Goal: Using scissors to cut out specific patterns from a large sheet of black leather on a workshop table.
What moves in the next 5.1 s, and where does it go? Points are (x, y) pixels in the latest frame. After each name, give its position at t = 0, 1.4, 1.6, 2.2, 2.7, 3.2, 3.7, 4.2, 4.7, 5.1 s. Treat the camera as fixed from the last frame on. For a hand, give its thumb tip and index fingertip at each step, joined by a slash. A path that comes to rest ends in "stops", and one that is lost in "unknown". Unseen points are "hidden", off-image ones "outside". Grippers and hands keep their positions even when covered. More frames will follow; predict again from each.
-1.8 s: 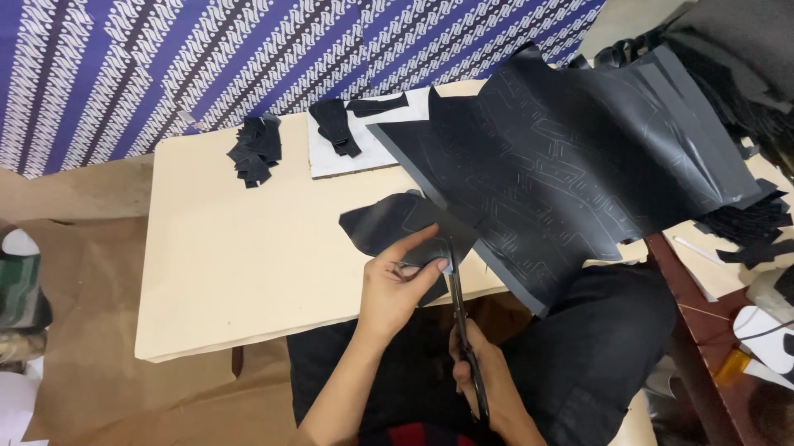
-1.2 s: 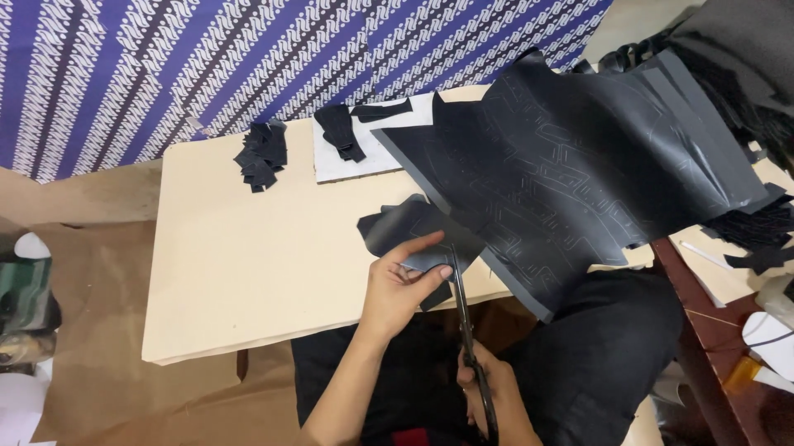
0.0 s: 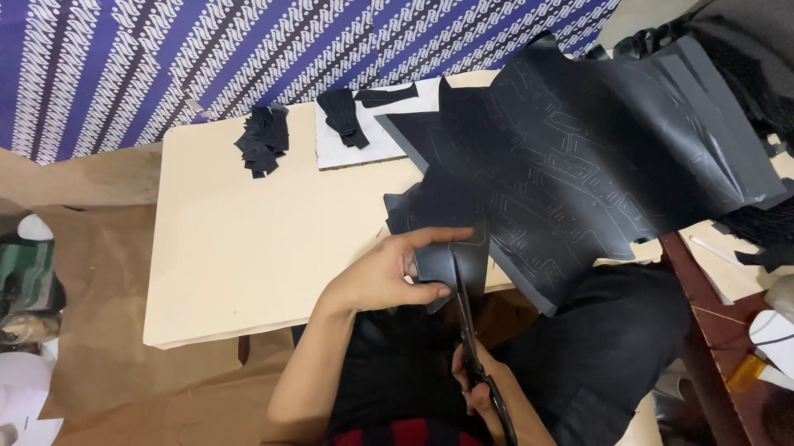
large black-handled scissors: (470, 343) (476, 347) (477, 348) (480, 356) (494, 373) (496, 343) (497, 337) (493, 339) (502, 346) (500, 346)
T-shaped black leather piece: (447, 248) (457, 247) (459, 248) (450, 256) (444, 260) (466, 270) (473, 273) (474, 273) (480, 288) (465, 284)
left hand: (449, 292)/(470, 234) (455, 290)/(471, 232) (458, 294)/(473, 233) (443, 268)/(450, 242) (448, 283)/(452, 237) (454, 280)/(455, 255) (465, 297)/(458, 267) (465, 298)/(459, 266) (469, 308)/(467, 277) (451, 296)/(449, 262)
right hand: (481, 381)/(448, 374) (484, 375)/(453, 378) (489, 377)/(454, 378) (490, 380)/(467, 399) (509, 380)/(461, 365) (506, 366)/(473, 377) (502, 366)/(469, 368) (486, 363)/(471, 372) (501, 356)/(457, 341) (503, 354)/(465, 362)

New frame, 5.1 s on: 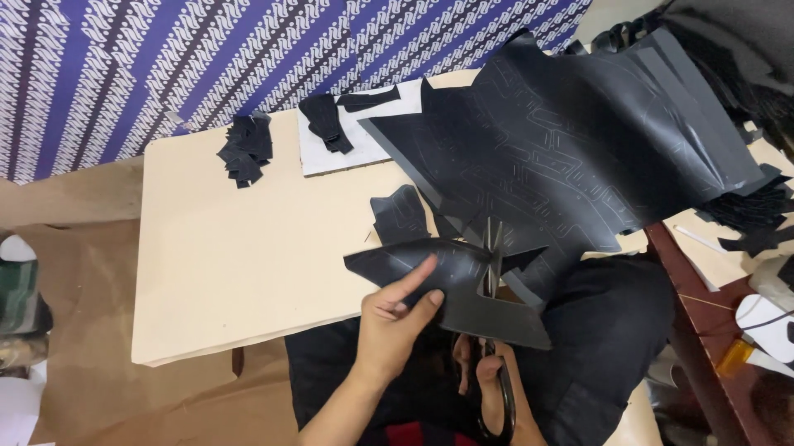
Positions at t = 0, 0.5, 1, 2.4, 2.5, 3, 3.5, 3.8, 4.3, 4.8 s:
large black-handled scissors: (489, 343) (479, 347) (475, 333) (477, 336) (476, 335) (478, 338) (473, 339) (473, 347) (472, 352) (465, 348)
T-shaped black leather piece: (452, 282) (438, 271) (426, 261) (430, 276) (431, 275) (434, 266) (424, 265) (420, 259) (422, 265) (429, 279)
left hand: (438, 296)/(434, 262) (450, 276)/(437, 245) (434, 274)/(422, 236) (442, 293)/(450, 252) (442, 293)/(450, 252) (448, 284)/(437, 226) (436, 288)/(444, 216) (431, 289)/(459, 217) (427, 293)/(474, 235) (435, 309)/(479, 251)
right hand: (491, 351)/(456, 360) (476, 365)/(445, 358) (481, 370)/(445, 373) (480, 370)/(450, 366) (475, 370)/(454, 371) (485, 374)/(448, 369) (485, 379)/(458, 380) (487, 383)/(468, 390) (483, 395)/(475, 401) (483, 387)/(461, 396)

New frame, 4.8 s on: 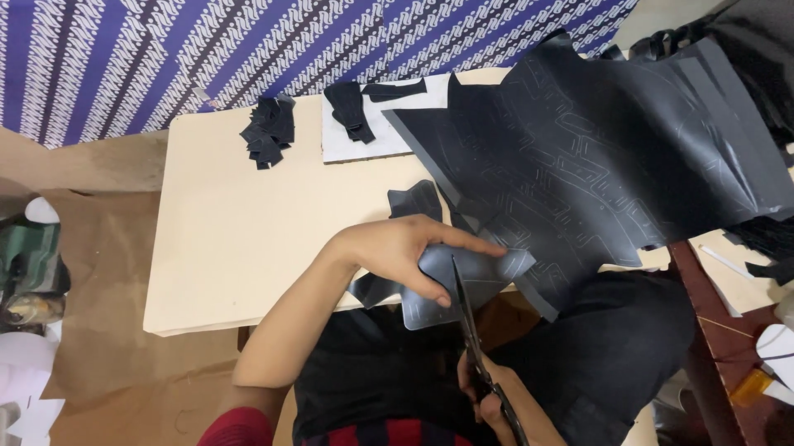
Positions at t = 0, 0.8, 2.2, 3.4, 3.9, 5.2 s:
large black-handled scissors: (474, 348) (487, 353) (490, 366) (476, 313) (471, 286) (464, 285)
T-shaped black leather piece: (444, 275) (451, 284) (469, 297) (458, 254) (412, 218) (423, 255)
left hand: (449, 306)/(498, 251) (454, 272)/(484, 235) (464, 275)/(466, 219) (459, 252)/(458, 203) (424, 203)/(421, 191) (447, 224)/(454, 233)
right hand: (490, 389)/(464, 396) (513, 386)/(480, 408) (488, 370)/(454, 368) (457, 309)/(452, 328) (457, 300)/(452, 304) (461, 310)/(439, 301)

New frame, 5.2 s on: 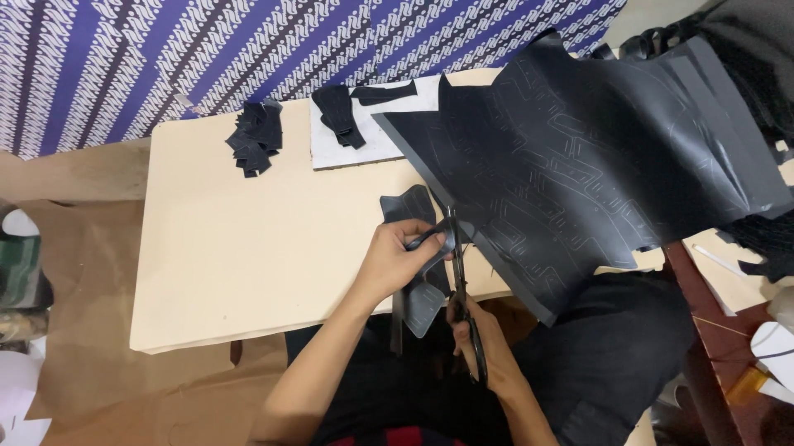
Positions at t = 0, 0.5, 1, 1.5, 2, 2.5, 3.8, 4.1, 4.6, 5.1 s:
large black-handled scissors: (462, 295) (460, 295) (461, 297) (489, 279) (494, 276) (494, 267) (534, 273) (483, 279) (446, 295) (449, 296)
T-shaped black leather piece: (422, 279) (422, 279) (415, 287) (420, 264) (338, 214) (327, 203) stops
broad black leather piece with traced lines: (408, 207) (408, 207) (408, 207) (408, 207) (408, 207) (408, 207) (397, 252) (387, 242) (380, 229) (393, 224)
left hand: (443, 234)/(450, 244) (443, 234)/(450, 246) (439, 234)/(444, 247) (398, 222)/(404, 229) (364, 232)/(344, 232) (383, 265)/(386, 263) (430, 261)/(428, 240) (418, 247)/(410, 228) stops
right hand: (460, 322)/(437, 311) (459, 325)/(439, 314) (455, 320)/(455, 336) (447, 304)/(456, 298) (460, 291)/(473, 294) (476, 285)/(491, 276) (479, 287)/(492, 281) (471, 297)/(454, 290) (442, 322)/(426, 313) (448, 323)/(432, 317)

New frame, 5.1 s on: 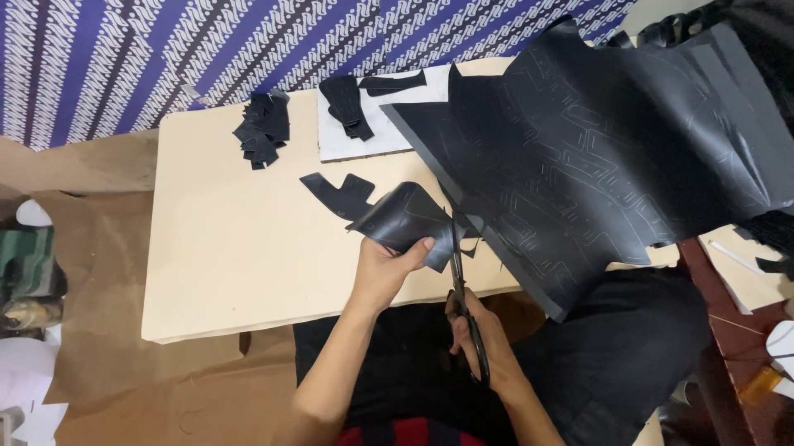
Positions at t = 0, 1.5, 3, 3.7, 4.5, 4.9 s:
large black-handled scissors: (459, 291) (480, 292) (460, 306) stops
broad black leather piece with traced lines: (409, 223) (425, 252) (383, 186) (404, 191) (413, 206) (417, 209)
left hand: (430, 239)/(425, 224) (422, 213)/(418, 224) (406, 211)/(402, 189) (415, 218)/(411, 194) (424, 230)/(421, 206) (427, 232)/(422, 205)
right hand: (458, 319)/(441, 311) (469, 319)/(457, 310) (450, 326)/(441, 316) (456, 325)/(441, 323) (465, 334)/(443, 330) (452, 333)/(454, 345)

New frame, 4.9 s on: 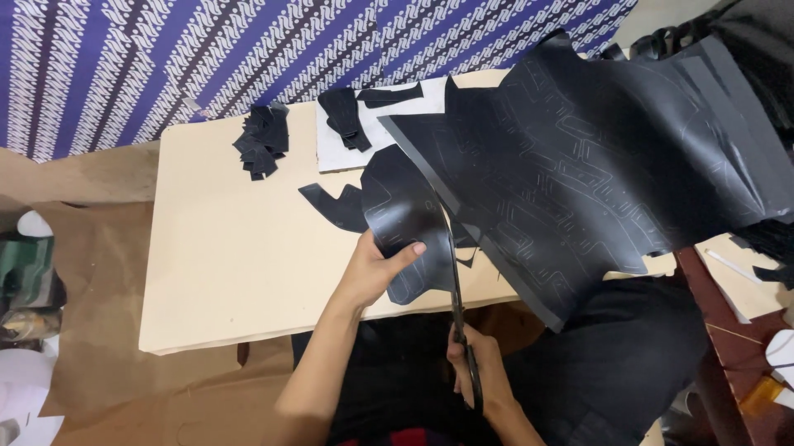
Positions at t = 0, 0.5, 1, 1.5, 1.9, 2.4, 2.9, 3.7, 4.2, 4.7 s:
large black-handled scissors: (459, 317) (460, 314) (463, 307) (462, 309) (459, 317) (456, 309) (458, 308) (465, 314) (479, 281) (460, 314)
broad black leather piece with traced lines: (407, 223) (416, 237) (409, 250) (420, 267) (412, 276) (415, 288) (414, 295) (420, 298) (390, 211) (400, 207)
left hand: (423, 243)/(418, 215) (430, 263)/(426, 234) (407, 239)/(405, 207) (422, 251)/(421, 217) (413, 236)/(413, 208) (421, 232)/(415, 245) (426, 237)/(417, 251) (432, 239)/(430, 255) (405, 238)/(380, 222) (406, 239)/(408, 206)
right hand: (449, 344)/(451, 356) (455, 339)/(445, 344) (461, 342)/(445, 339) (462, 338)/(435, 323) (453, 343)/(456, 353) (452, 337)/(447, 345) (450, 338)/(444, 333) (450, 315)/(447, 328) (466, 299)/(474, 291) (471, 333)/(446, 329)

